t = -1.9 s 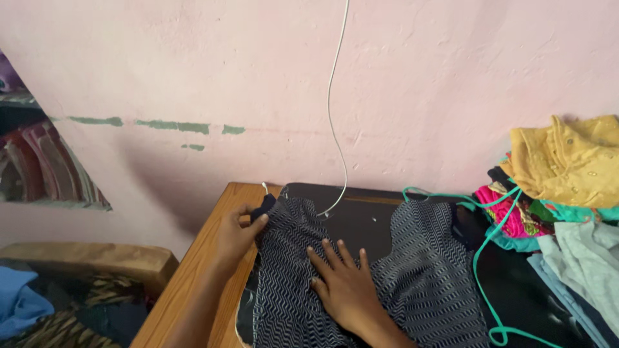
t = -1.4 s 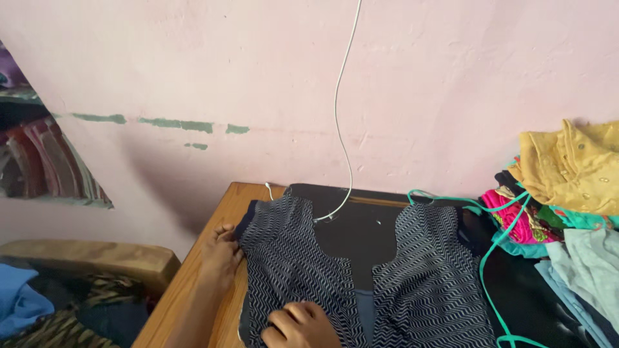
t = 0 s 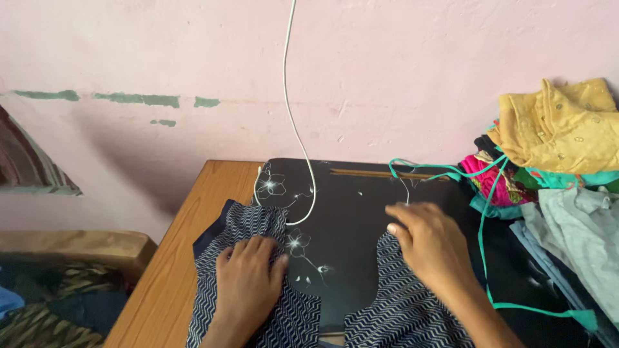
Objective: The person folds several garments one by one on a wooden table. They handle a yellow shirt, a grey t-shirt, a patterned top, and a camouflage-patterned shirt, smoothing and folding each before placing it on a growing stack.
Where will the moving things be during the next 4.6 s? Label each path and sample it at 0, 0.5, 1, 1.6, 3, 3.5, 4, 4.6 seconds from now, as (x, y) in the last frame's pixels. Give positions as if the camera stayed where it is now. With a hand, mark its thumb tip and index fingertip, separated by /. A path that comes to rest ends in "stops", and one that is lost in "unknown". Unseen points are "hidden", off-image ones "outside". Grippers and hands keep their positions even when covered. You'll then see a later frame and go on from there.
navy and white patterned blouse: (309, 314) (292, 305) (266, 273) (335, 249) (354, 141) (455, 117) (348, 226) (335, 237)
left hand: (285, 262)/(274, 242) (285, 218)/(269, 209) (234, 203)/(226, 192) (338, 181)/(345, 174) (287, 43)/(312, 53) (362, 76)/(374, 66) (272, 248)/(281, 231) (303, 276)/(307, 264)
right hand: (390, 227)/(391, 211) (385, 232)/(403, 234) (391, 228)/(401, 222) (349, 184)/(350, 177) (484, 56)/(453, 61) (582, 11)/outside (348, 265)/(343, 248) (404, 250)/(394, 236)

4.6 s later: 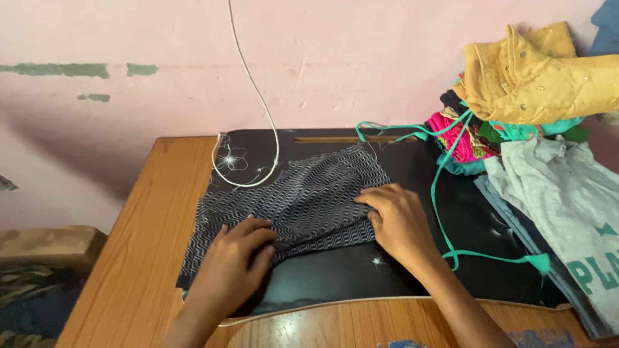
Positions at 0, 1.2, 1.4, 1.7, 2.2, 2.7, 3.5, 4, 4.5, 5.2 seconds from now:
navy and white patterned blouse: (300, 208) (304, 212) (309, 213) (298, 209) (311, 211) (307, 208) (311, 212) (327, 206) (340, 193) (329, 202)
left hand: (271, 250)/(273, 237) (291, 240)/(291, 205) (292, 242)/(290, 207) (291, 241)/(288, 208) (243, 239)/(252, 228) (201, 219)/(229, 214) (224, 234)/(231, 228) (219, 250)/(236, 236) (231, 240)/(223, 221) (297, 240)/(272, 183)
right hand: (369, 212)/(359, 200) (337, 181)/(345, 156) (345, 183)/(355, 154) (302, 228)/(303, 196) (287, 288)/(271, 255) (309, 214)/(302, 208) (265, 308)/(276, 291) (275, 253)/(281, 253) (296, 204)/(299, 202) (329, 194)/(334, 174)

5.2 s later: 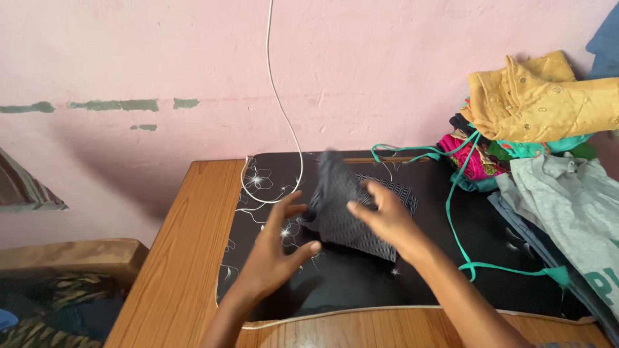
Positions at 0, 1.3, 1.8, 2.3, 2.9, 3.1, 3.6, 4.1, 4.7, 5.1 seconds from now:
navy and white patterned blouse: (348, 213) (440, 156) (553, 58) (535, 80) (549, 80) (546, 83) (559, 81) stops
green and brown zigzag blouse: (58, 307) (58, 307) (58, 307) (58, 307) (58, 307) (58, 307) (58, 307) (58, 307) (58, 307) outside
left hand: (319, 248)/(296, 195) (312, 210)/(311, 185) unknown
right hand: (348, 205)/(352, 188) (477, 150)/(461, 146) (554, 114)/(530, 77) (549, 61)/(561, 58) (526, 83)/(562, 87) (521, 84)/(553, 84) (390, 161)/(404, 136) (334, 205)/(346, 182) (333, 212)/(339, 189) (332, 210)/(338, 187)

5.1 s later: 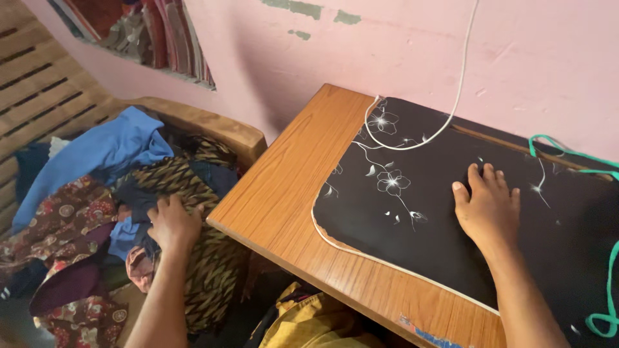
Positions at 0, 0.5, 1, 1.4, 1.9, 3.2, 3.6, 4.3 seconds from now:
green and brown zigzag blouse: (198, 237) (191, 228) (184, 225) (110, 207) (130, 230) (394, 162) (401, 156) (414, 159)
left hand: (199, 209)/(180, 201) (158, 207)/(152, 216) (129, 208)/(129, 212) (17, 165)/(12, 167) (93, 184)/(83, 189) (432, 222)/(450, 215) (398, 216)/(403, 171) (316, 162)/(322, 153)
right hand: (458, 185)/(475, 166) (458, 185)/(476, 165) (458, 184)/(476, 165) (458, 185)/(476, 166) (456, 184)/(474, 166) (514, 187)/(519, 183) (467, 181)/(475, 157) (449, 201)/(462, 179)

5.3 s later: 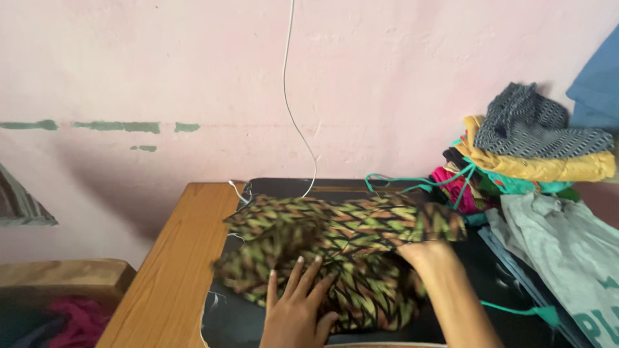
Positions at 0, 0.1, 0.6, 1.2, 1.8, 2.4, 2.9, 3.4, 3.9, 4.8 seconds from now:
green and brown zigzag blouse: (334, 251) (343, 267) (340, 254) (309, 266) (330, 247) (296, 279) (312, 281) (320, 264) (305, 280) (337, 261)
left hand: (330, 308)/(327, 262) (315, 313)/(320, 275) (206, 256)/(213, 252) (292, 274)/(272, 256) (223, 222)/(220, 216) (220, 295)/(188, 272) (217, 311)/(217, 259) (169, 304)/(154, 279) (172, 275)/(170, 258) (264, 295)/(268, 266)
right hand: (416, 220)/(402, 207) (438, 230)/(422, 216) (489, 226)/(454, 216) (408, 245)/(401, 244) (468, 250)/(454, 242) (408, 244)/(416, 219) (349, 249)/(347, 240) (458, 173)/(475, 145) (321, 238)/(316, 210) (379, 180)/(374, 162)

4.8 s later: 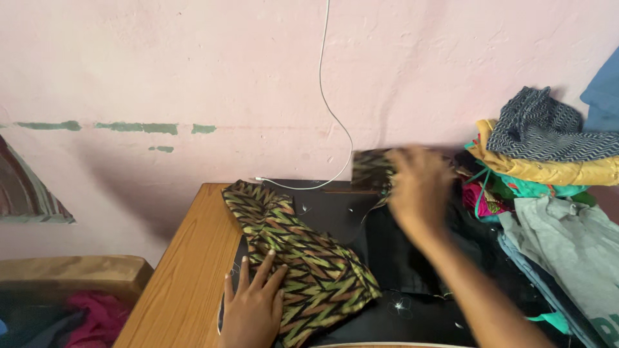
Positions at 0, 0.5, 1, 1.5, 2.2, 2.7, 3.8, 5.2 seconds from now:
green and brown zigzag blouse: (353, 261) (363, 268) (372, 260) (372, 250) (366, 247) (350, 265) (361, 254) (317, 259)
left hand: (279, 293)/(284, 264) (268, 309)/(278, 290) (295, 237)/(304, 203) (228, 222)/(223, 226) (248, 238)/(218, 219) (260, 217)/(246, 219) (331, 255)/(308, 225) (356, 277)/(351, 242)
right hand: (395, 182)/(391, 163) (301, 233)/(311, 221) (317, 228)/(312, 226) (356, 212)/(343, 202) (319, 221)/(326, 203) (322, 220)/(337, 200) (341, 210)/(334, 192) (400, 255)/(396, 242)

